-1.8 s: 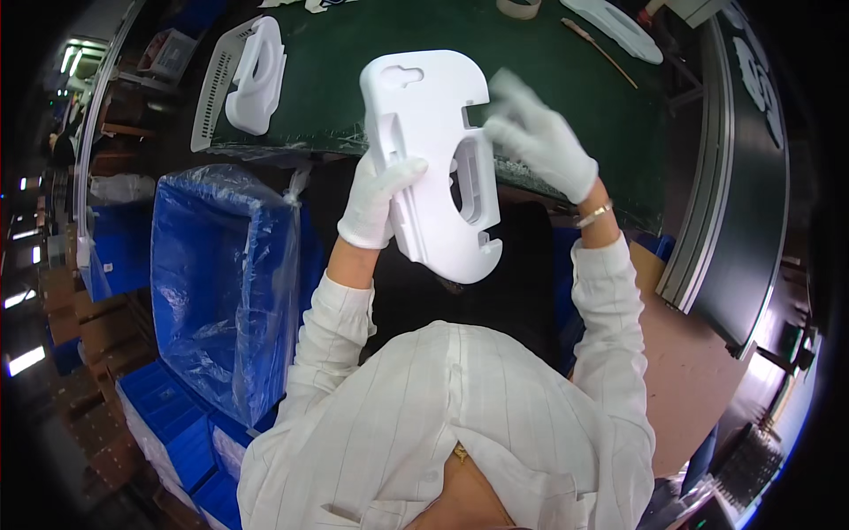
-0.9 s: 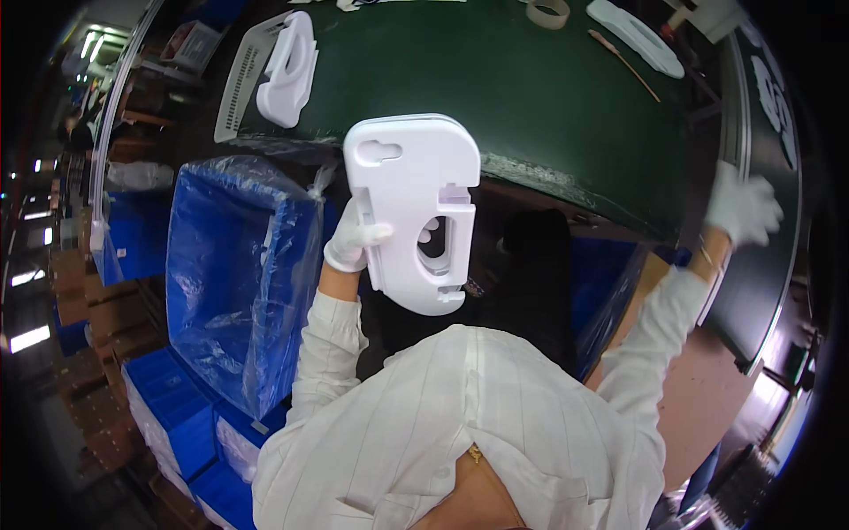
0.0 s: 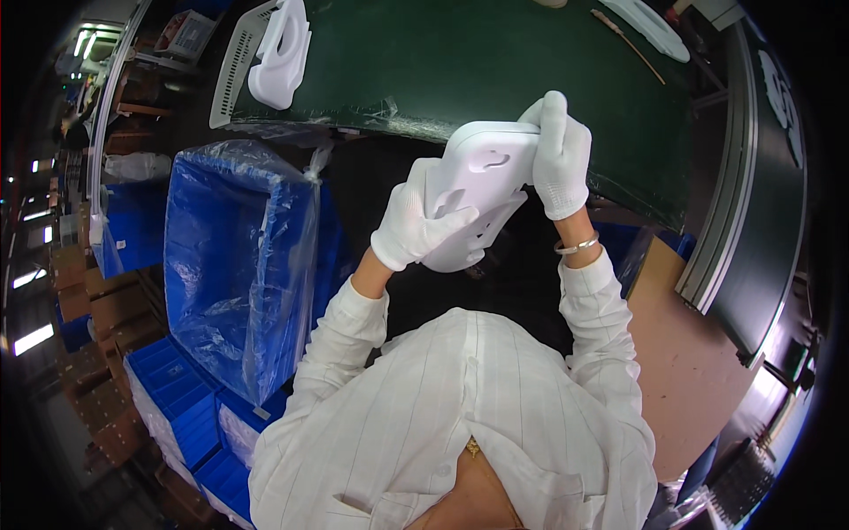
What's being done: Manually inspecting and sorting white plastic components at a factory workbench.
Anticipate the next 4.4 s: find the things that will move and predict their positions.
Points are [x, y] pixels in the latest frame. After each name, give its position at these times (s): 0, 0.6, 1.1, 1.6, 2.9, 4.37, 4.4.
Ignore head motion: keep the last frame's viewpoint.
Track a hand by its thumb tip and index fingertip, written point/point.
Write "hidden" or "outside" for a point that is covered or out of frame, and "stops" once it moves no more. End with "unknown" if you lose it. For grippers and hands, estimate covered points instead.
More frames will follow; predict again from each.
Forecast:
white plastic handle assembly: [478, 189] [450, 169] [423, 169] [423, 166] [370, 157] [393, 190] [393, 190]
left hand: [477, 212]/[448, 171] [442, 167]/[416, 143] [378, 160]/[405, 130] [380, 169]/[397, 136] [338, 149]/[363, 130] [360, 172]/[396, 171] [363, 170]/[397, 167]
right hand: [555, 94]/[521, 131] [538, 91]/[530, 101] [468, 179]/[466, 160] [452, 169]/[458, 136] [426, 222]/[443, 179] [436, 230]/[444, 192] [436, 230]/[444, 190]

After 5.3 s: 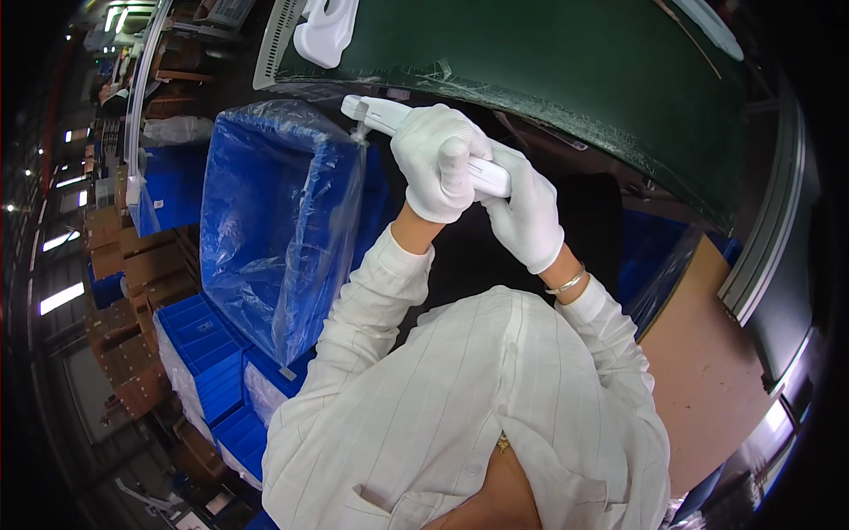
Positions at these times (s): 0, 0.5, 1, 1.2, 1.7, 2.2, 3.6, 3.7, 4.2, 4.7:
white plastic handle assembly: [431, 143] [487, 134] [508, 115] [517, 113] [528, 165] [520, 155] [544, 42] [602, 45] [607, 32] [607, 31]
left hand: [456, 138]/[475, 154] [462, 112]/[440, 108] [496, 101]/[465, 100] [506, 111]/[476, 101] [494, 77]/[557, 151] [480, 78]/[542, 154] outside/[531, 10] [545, 21]/[566, 34] [625, 106]/[583, 35] [603, 101]/[557, 46]
right hand: [475, 190]/[487, 153] [518, 126]/[547, 113] [587, 50]/[556, 67] [610, 53]/[567, 66] [599, 29]/[545, 69] [553, 8]/[528, 57] [556, 130]/[586, 86] [604, 115]/[629, 90] [601, 112]/[610, 94] unknown

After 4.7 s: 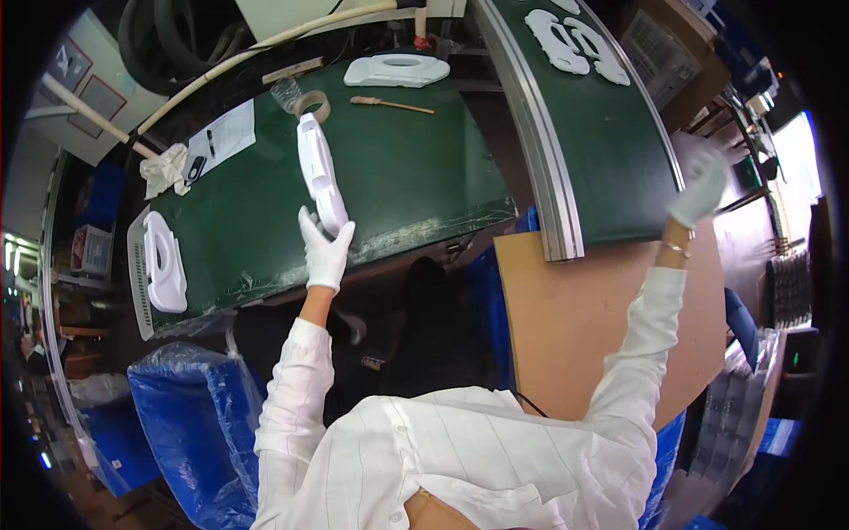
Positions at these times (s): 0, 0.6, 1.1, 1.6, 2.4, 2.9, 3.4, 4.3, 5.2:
notched white plastic handle half: [554, 42] [554, 42] [554, 42] [556, 48] outside [677, 87] [680, 149] [675, 174] [670, 150]
white plastic handle half with oval hole: hidden hidden [559, 0] [559, 0] [637, 45] [692, 92] [694, 164] [689, 185] [684, 158]
white plastic handle half with oval hole: hidden hidden outside outside outside outside [586, 19] [596, 72] [576, 86]
notched white plastic handle half: [598, 50] [598, 50] [598, 50] [598, 50] [598, 50] [598, 50] [598, 50] [614, 67] [600, 66]
left hand: [349, 226]/[302, 209] [489, 315]/[501, 290] [472, 227]/[471, 198] [485, 151]/[470, 142] [470, 159]/[462, 147] [528, 12]/outside [603, 52]/[599, 35] [589, 62]/[603, 59] [571, 69]/[582, 68]
right hand: [711, 160]/[704, 149] [568, 320]/[559, 311] [706, 308]/[709, 308] [535, 55]/[551, 43] [555, 3]/outside [662, 113]/[684, 110] [658, 175]/[682, 178] [652, 205]/[676, 200] [651, 173]/[672, 168]

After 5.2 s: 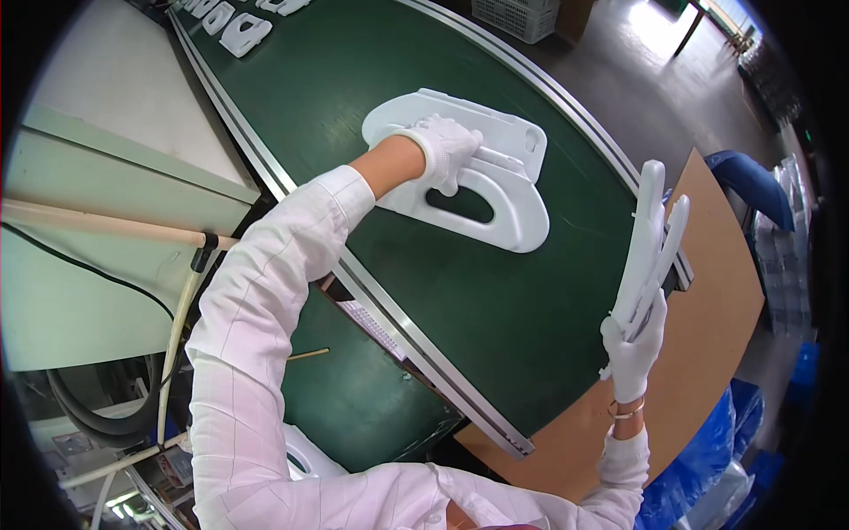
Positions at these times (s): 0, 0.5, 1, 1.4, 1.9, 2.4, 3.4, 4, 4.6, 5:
notched white plastic handle half: [642, 245] [639, 231] [335, 387] [355, 405] [364, 408] stops
white plastic handle half with oval hole: [667, 258] [664, 240] hidden hidden hidden hidden hidden hidden hidden hidden
white plastic handle half with oval hole: [464, 205] [443, 161] [175, 448] outside outside [276, 524] outside outside outside outside
notched white plastic handle half: [484, 130] [441, 77] [167, 436] [257, 529] outside outside outside outside outside outside
left hand: [443, 184]/[458, 153] [435, 164]/[439, 112] [184, 454]/[184, 418] outside/[248, 520] outside [278, 523]/[272, 506] outside outside outside outside/[318, 528]
right hand: [612, 322]/[647, 285] [610, 314]/[638, 272] [369, 437]/[363, 405] [362, 442]/[340, 424] [333, 529]/[326, 520] outside outside outside outside outside/[315, 528]

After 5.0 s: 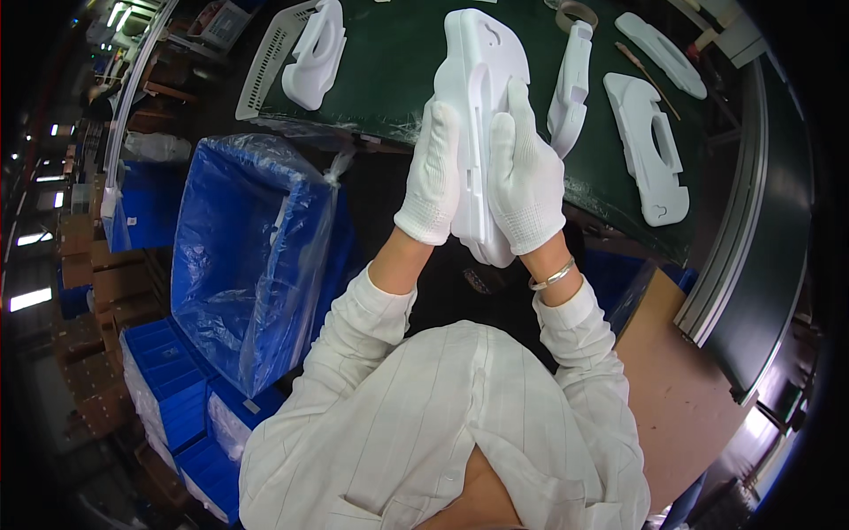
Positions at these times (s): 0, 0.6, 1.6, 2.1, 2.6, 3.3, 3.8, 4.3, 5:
white plastic handle half with oval hole: [459, 132] [402, 127] [436, 131] [399, 135] [431, 135] [507, 187] [501, 183] [461, 167] [438, 172]
notched white plastic handle half: [494, 122] hidden hidden hidden hidden [528, 105] [514, 121] hidden hidden
left hand: [443, 111]/[459, 92] [360, 123]/[386, 97] [393, 131]/[419, 104] [356, 122]/[380, 108] [385, 110]/[415, 97] [460, 210]/[464, 144] [453, 180]/[453, 157] [402, 147]/[430, 140] [368, 144]/[408, 119]
right hand: [495, 124]/[517, 79] [674, 172]/[680, 161] [491, 165]/[493, 155] [684, 296]/[680, 296] [665, 461]/[664, 455] [608, 123]/[571, 119] [584, 124]/[563, 141] [562, 137]/[540, 115] [470, 191]/[484, 151]

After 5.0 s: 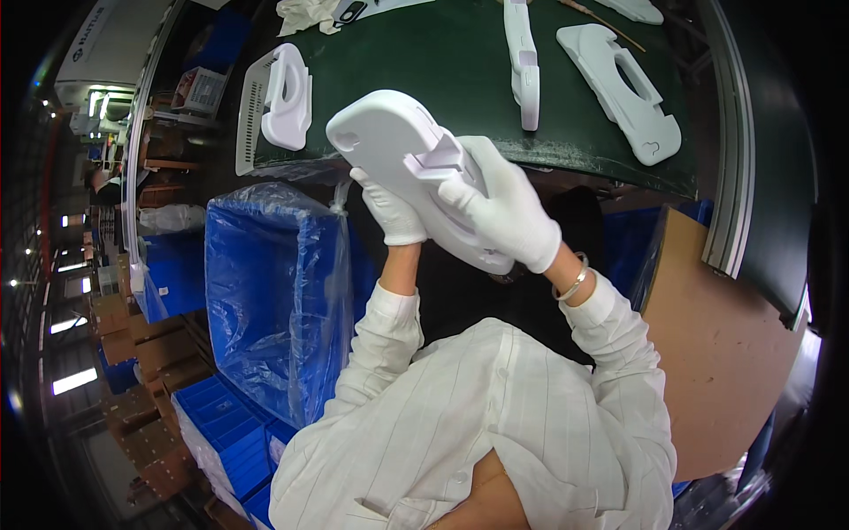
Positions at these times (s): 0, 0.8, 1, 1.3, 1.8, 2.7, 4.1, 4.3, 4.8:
white plastic handle half with oval hole: [414, 179] [381, 182] [387, 180] [387, 188] [382, 177] [394, 199] [387, 193] [392, 194] [396, 193]
notched white plastic handle half: hidden [391, 158] [392, 157] [392, 167] [385, 158] [405, 185] stops
left hand: [345, 171]/[381, 137] [397, 177]/[379, 168] [417, 189]/[407, 180] [426, 190]/[416, 182] [328, 186]/[326, 178] [371, 169]/[395, 175] [355, 169]/[387, 176] [361, 168]/[392, 174] [353, 171]/[388, 166]
right hand: [440, 188]/[447, 147] [436, 237]/[452, 191] [428, 226]/[442, 189] [424, 227]/[437, 186] [442, 217]/[461, 173] [448, 221]/[447, 188] [430, 217]/[429, 186] [426, 217]/[431, 185] [433, 216]/[441, 183]

